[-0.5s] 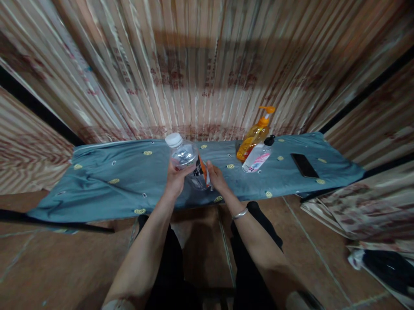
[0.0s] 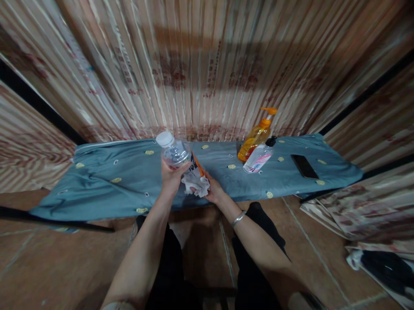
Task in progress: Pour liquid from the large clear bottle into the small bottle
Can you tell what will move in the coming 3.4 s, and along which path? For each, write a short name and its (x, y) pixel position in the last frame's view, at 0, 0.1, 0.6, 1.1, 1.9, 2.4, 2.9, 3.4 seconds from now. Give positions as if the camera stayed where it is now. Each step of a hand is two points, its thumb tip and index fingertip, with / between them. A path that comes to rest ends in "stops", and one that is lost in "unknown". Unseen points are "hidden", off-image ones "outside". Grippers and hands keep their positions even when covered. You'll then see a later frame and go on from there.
large clear bottle with white cap: (182, 160) (183, 161) (198, 168) (180, 165) (161, 164) (159, 162) (163, 160) (165, 159)
white tissue wipe: (195, 184) (195, 185) (212, 180) (195, 191) (223, 158) (184, 196) (203, 178) (202, 182)
left hand: (191, 163)/(175, 150) (192, 165)/(173, 150) (204, 178)/(194, 161) (172, 161)/(172, 160) (174, 167)/(150, 151) (171, 163)/(148, 150) (173, 166)/(158, 158) (174, 168)/(160, 160)
right hand: (205, 172)/(197, 173) (203, 172)/(198, 174) (212, 162)/(201, 167) (208, 169)/(197, 172) (220, 169)/(220, 161) (191, 200)/(181, 199) (199, 192)/(196, 180) (212, 190)/(210, 178)

